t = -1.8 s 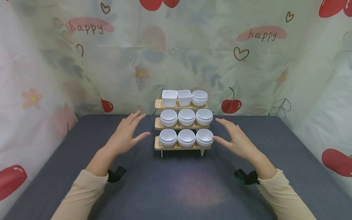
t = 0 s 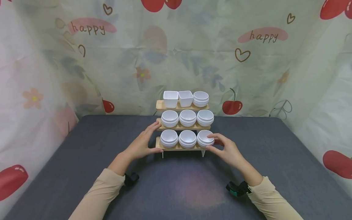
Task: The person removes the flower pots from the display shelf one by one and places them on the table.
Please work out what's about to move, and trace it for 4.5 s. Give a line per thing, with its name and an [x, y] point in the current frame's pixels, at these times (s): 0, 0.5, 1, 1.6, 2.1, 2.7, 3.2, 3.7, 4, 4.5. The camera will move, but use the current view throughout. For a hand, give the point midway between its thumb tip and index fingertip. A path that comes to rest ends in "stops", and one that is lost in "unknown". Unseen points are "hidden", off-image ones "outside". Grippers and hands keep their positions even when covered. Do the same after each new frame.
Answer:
round white flower pot: [206, 139] [206, 137] [208, 136] [206, 138] [203, 142] [200, 146] [193, 152] [188, 157] [184, 159] [180, 162]
right hand: [205, 142] [207, 140] [208, 139] [207, 141] [205, 145] [201, 149] [196, 155] [190, 159] [186, 162] [182, 164]

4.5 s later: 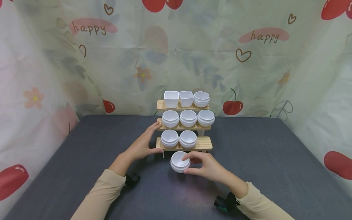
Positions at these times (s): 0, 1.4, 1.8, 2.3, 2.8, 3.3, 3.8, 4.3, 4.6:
round white flower pot: [180, 162] [169, 165] [166, 165] [163, 165] [161, 165] stops
right hand: [183, 164] [172, 166] [169, 166] [166, 166] stops

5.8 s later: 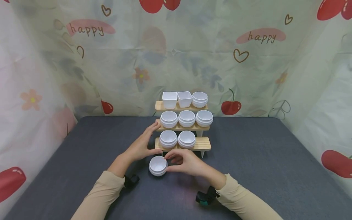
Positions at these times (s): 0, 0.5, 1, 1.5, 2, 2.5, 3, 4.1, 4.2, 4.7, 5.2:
right hand: [166, 161] [175, 153] [189, 141] [195, 136] [193, 138] stops

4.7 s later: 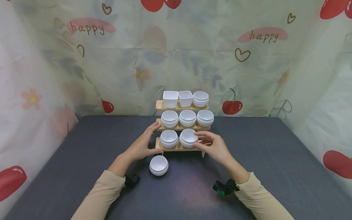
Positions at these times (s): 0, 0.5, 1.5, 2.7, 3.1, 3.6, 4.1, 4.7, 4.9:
round white flower pot: [189, 138] [189, 139] [190, 142] [190, 146] [190, 149] [189, 151] [187, 154] [184, 157] [184, 158]
right hand: [193, 139] [193, 140] [194, 142] [194, 146] [195, 148] [193, 151] [191, 152] [189, 155] [189, 156]

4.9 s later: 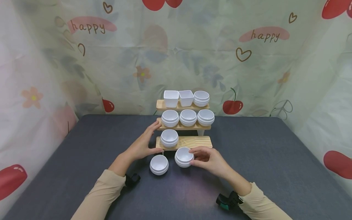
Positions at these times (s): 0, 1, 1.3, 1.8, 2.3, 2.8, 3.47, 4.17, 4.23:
round white flower pot: [184, 157] [181, 161] [180, 162] [179, 163] stops
right hand: [189, 155] [186, 159] [185, 160] [184, 160] [183, 161] [183, 162] [183, 163] [185, 160] [185, 159]

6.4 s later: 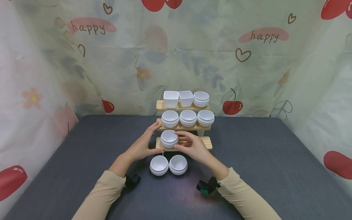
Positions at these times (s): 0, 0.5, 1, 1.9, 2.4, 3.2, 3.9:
round white flower pot: [169, 139] [169, 139] [170, 139] [170, 138] [173, 139] [177, 140] [181, 141]
right hand: [174, 138] [174, 138] [173, 139] [175, 139] [177, 139] [181, 141] [185, 143]

